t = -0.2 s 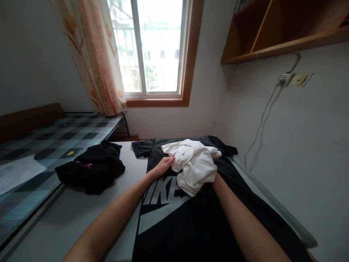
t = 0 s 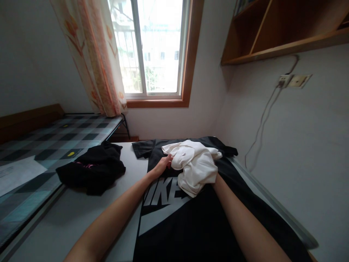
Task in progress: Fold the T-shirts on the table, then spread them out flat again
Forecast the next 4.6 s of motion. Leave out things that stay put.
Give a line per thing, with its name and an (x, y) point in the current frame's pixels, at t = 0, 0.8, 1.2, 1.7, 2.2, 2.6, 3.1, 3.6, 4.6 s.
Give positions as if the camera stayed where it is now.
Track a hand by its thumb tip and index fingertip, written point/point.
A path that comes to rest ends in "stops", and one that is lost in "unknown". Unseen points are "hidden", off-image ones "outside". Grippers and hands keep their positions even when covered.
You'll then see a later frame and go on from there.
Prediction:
white T-shirt: (195, 165) (184, 167) (183, 169) stops
left hand: (174, 155)/(177, 165) (158, 142)/(157, 141) (155, 154)/(161, 150) (158, 149)/(163, 148) (163, 154)/(169, 153) (161, 151)/(167, 148) (162, 152)/(167, 150) (163, 152)/(168, 151) (165, 153)/(168, 152)

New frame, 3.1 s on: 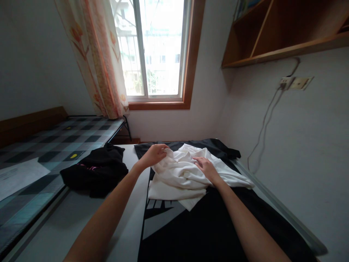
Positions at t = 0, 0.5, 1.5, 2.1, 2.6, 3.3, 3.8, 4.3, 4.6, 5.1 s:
left hand: (165, 154)/(170, 152) (166, 155)/(170, 153) (168, 155)/(171, 155) (168, 154)/(171, 154) (163, 151)/(164, 153) (160, 165)/(155, 163) (157, 149)/(156, 152) unknown
right hand: (195, 162)/(191, 159) (195, 163)/(191, 159) (195, 162)/(192, 159) (195, 162)/(192, 159) (195, 163)/(192, 159) (195, 163)/(192, 159) (204, 159)/(203, 156) (238, 155)/(240, 152) (212, 156)/(206, 152) (198, 162)/(200, 154)

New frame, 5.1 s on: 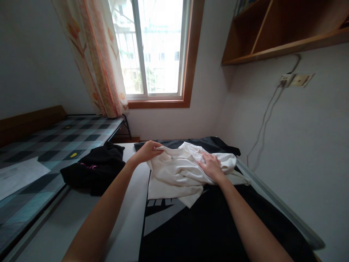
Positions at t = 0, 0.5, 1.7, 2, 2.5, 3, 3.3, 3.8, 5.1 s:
white T-shirt: (184, 170) (184, 170) (183, 169) (183, 170) (186, 171) (185, 165) (183, 163) (182, 163) (180, 159)
left hand: (164, 151)/(165, 152) (165, 154)/(166, 153) (160, 144)/(160, 144) (164, 146)/(163, 146) (175, 170)/(172, 169) (168, 159)/(164, 160) (163, 151)/(161, 152) (166, 157)/(163, 152) (159, 167)/(160, 157)
right hand: (198, 160)/(199, 152) (202, 157)/(203, 158) (208, 151)/(208, 154) (199, 164)/(201, 161) (214, 149)/(217, 150) (215, 147)/(215, 157) (209, 149)/(210, 154) (203, 162)/(203, 157) (204, 158)/(203, 155)

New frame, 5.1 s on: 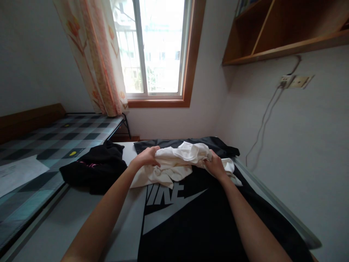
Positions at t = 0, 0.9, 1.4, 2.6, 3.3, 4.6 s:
white T-shirt: (180, 159) (179, 158) (178, 152) (189, 182) (185, 184) (186, 174)
left hand: (159, 166)/(160, 156) (163, 164)/(162, 156) (156, 146)/(157, 144) (156, 151)/(155, 143) (164, 146)/(162, 148) (163, 134)/(162, 134)
right hand: (203, 158)/(203, 155) (205, 158)/(203, 155) (197, 166)/(198, 157) (220, 148)/(221, 138) unknown

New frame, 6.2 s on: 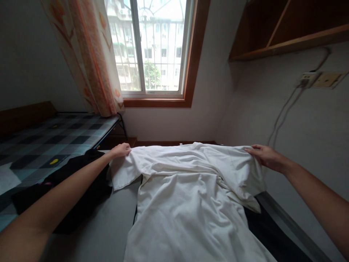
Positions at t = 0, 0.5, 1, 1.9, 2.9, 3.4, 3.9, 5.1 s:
white T-shirt: (188, 196) (188, 193) (187, 198) (189, 218) (197, 229) outside outside (186, 256)
left hand: (130, 151)/(130, 152) (131, 150)/(130, 151) (130, 150)/(130, 150) (146, 242)/(152, 222) (138, 221)/(136, 208) (136, 248)/(138, 223) unknown
right hand: (244, 149)/(245, 150) (250, 141)/(249, 143) (230, 160)/(233, 159) (233, 198)/(226, 191) (279, 229)/(289, 231) unknown

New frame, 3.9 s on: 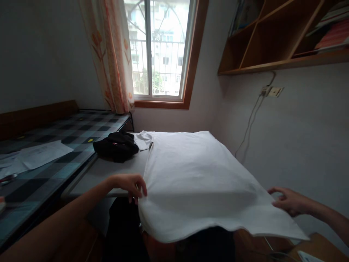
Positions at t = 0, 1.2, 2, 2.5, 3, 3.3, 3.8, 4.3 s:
white T-shirt: (194, 176) (183, 166) (180, 178) stops
black T-shirt with pink lettering: (116, 147) (116, 147) (116, 150) (116, 129) (181, 138) (187, 156) (186, 156) (184, 152)
left hand: (143, 199)/(146, 199) (149, 143)/(145, 139) (126, 144)/(112, 137) (111, 121)/(108, 122) (165, 121)/(163, 122) (170, 139)/(169, 137) (169, 142)/(174, 138) (153, 126)/(155, 126)
right hand: (268, 189)/(270, 193) (191, 142)/(192, 140) (193, 144)/(193, 142) (193, 144)/(193, 142) (194, 143)/(194, 142) (196, 137)/(193, 140) (187, 141)/(189, 140) (191, 138)/(192, 137)

